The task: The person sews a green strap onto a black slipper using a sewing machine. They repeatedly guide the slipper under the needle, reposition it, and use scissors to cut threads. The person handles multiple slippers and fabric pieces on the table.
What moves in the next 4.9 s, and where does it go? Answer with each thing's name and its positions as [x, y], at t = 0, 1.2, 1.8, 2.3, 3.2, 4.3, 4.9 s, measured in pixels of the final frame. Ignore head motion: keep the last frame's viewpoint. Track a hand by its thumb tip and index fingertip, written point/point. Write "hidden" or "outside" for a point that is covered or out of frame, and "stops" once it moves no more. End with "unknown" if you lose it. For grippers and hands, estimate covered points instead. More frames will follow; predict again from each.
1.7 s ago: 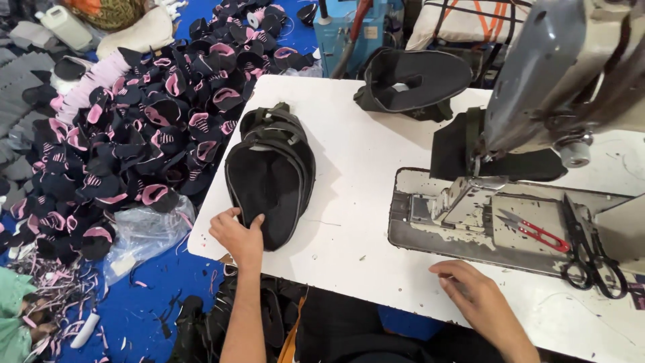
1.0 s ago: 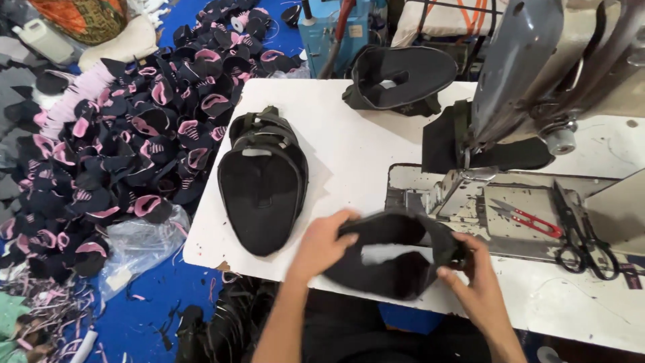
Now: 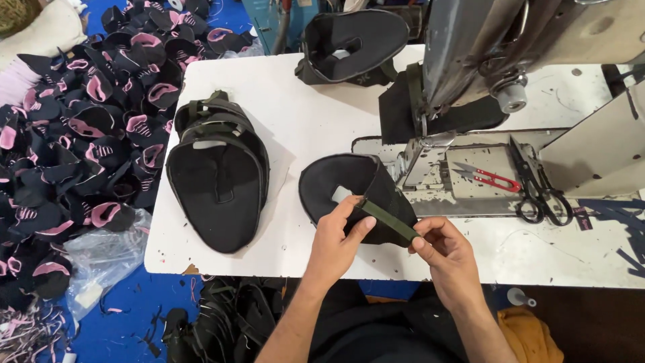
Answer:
black slipper upper with green strap: [217, 192] [232, 186] [337, 211] [337, 186] [436, 177] [413, 165] [413, 165]
black slipper upper with green strap: [415, 109] [415, 109] [415, 109] [415, 109] [415, 109] [400, 60] outside
red thread snips: [490, 178] [490, 178] [490, 178] [490, 178] hidden [529, 117] hidden
left hand: [374, 221]/[368, 202] [201, 228]/[185, 224] [380, 234]/[372, 222] [339, 203]/[337, 190] [427, 149]/[414, 137] [417, 82]/[403, 54] [401, 54]/[369, 18]
right hand: [416, 242]/[417, 230] [394, 239]/[396, 221] [417, 263]/[417, 258] [434, 263]/[433, 270] [460, 149]/[479, 131] [519, 131]/[523, 124] [481, 109]/[501, 110]

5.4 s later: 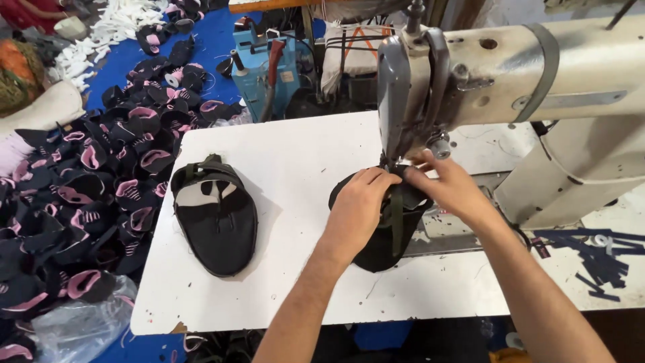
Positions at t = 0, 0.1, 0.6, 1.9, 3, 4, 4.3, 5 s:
black slipper upper with green strap: [383, 220] [383, 214] [380, 206] [388, 205] [381, 224] [381, 204] [391, 201] [396, 190]
left hand: [383, 189]/[395, 182] [380, 193]/[391, 189] [382, 215]/[387, 208] [386, 195]/[392, 186] [371, 177]/[351, 180] [338, 190]/[340, 173] [367, 214]/[371, 215] [377, 209]/[379, 196]
right hand: [416, 170]/[413, 163] [405, 176]/[405, 164] [400, 176]/[405, 161] [480, 154]/[485, 145] [593, 175]/[589, 163] [589, 190]/[587, 185] [472, 212]/[483, 183] [419, 213]/[408, 177]

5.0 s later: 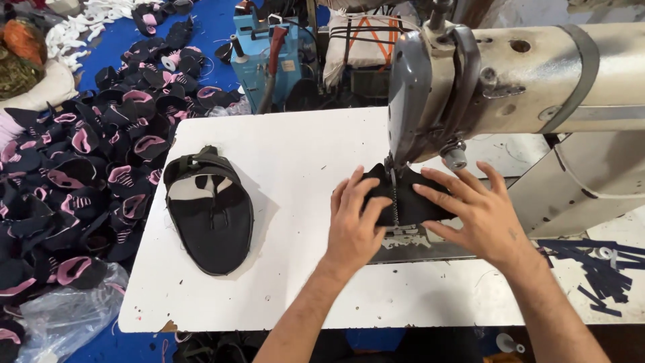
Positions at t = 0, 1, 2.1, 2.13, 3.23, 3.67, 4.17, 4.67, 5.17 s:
black slipper upper with green strap: [403, 198] [390, 167] [368, 180] [368, 181] [369, 179] [370, 179] [369, 175] [367, 176] [383, 195]
left hand: [383, 217]/[386, 204] [383, 195]/[381, 179] [310, 188]/[323, 173] [304, 180]/[320, 164] [367, 185]/[354, 170] [367, 184]/[352, 176] [364, 180]/[349, 172] [364, 180]/[348, 175] [374, 166]/[372, 142]
right hand: [427, 224]/[419, 186] [609, 209]/[605, 201] [493, 223]/[491, 213] [453, 229]/[447, 221] [400, 193]/[413, 168] [403, 191]/[410, 167] unknown

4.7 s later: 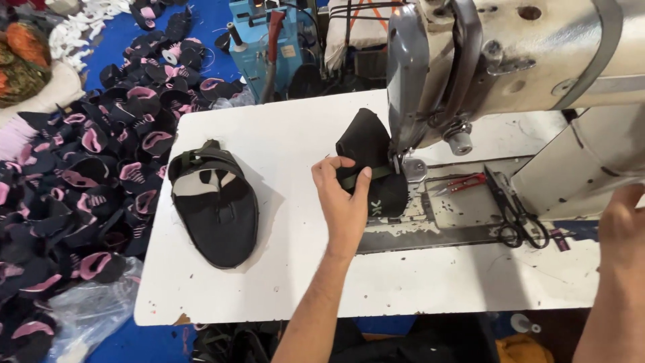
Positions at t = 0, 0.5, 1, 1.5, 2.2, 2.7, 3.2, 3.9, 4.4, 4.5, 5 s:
black slipper upper with green strap: [371, 166] [389, 184] [402, 189] [405, 199] [402, 193] [402, 194] [403, 197] [403, 200] [413, 202] stops
left hand: [367, 171]/[350, 166] [378, 155]/[375, 130] [397, 192]/[406, 175] [394, 195]/[401, 190] [392, 211]/[400, 210] [390, 211]/[399, 210] [391, 198]/[399, 196] [390, 186]/[400, 183] [393, 185]/[401, 181] stops

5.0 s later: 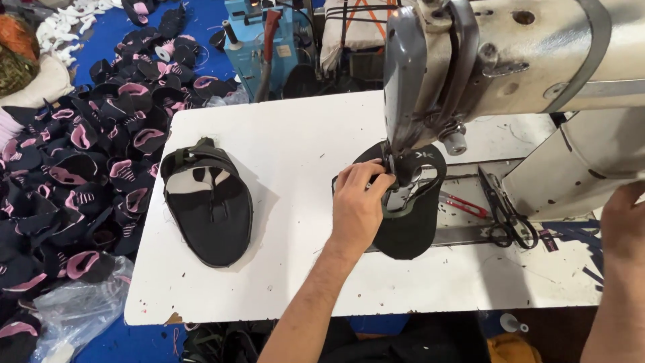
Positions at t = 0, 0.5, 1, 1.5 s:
black slipper upper with green strap: [401, 202] [388, 206] [385, 192] [385, 190]
left hand: [381, 184]/[391, 179] [383, 161]/[381, 162] [374, 178]/[363, 169] [347, 178]/[351, 172]
right hand: [623, 183]/[623, 178] [617, 185]/[612, 177] [622, 176]/[617, 166] [608, 192]/[624, 181]

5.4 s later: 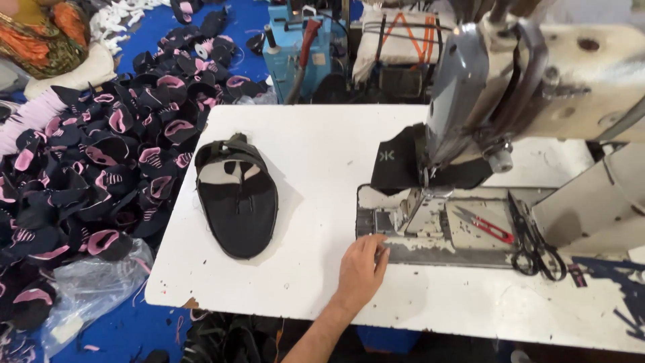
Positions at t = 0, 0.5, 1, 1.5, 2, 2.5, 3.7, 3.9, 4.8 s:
black slipper upper with green strap: [418, 163] [418, 163] [418, 163] [418, 163] [418, 163] [418, 163] [418, 163] [418, 163] [422, 123]
black slipper upper with grey heel lining and green strap: [237, 198] [237, 198] [237, 198] [231, 194] [311, 265] [337, 253] [439, 223] [438, 219] [420, 211]
left hand: [385, 251]/[383, 239] [385, 251]/[382, 240] [359, 250]/[355, 239] [241, 229]/[202, 229] [274, 275]/[263, 256] [392, 278]/[380, 267] [439, 215]/[425, 190] [430, 195]/[422, 189] [425, 138]/[402, 98]

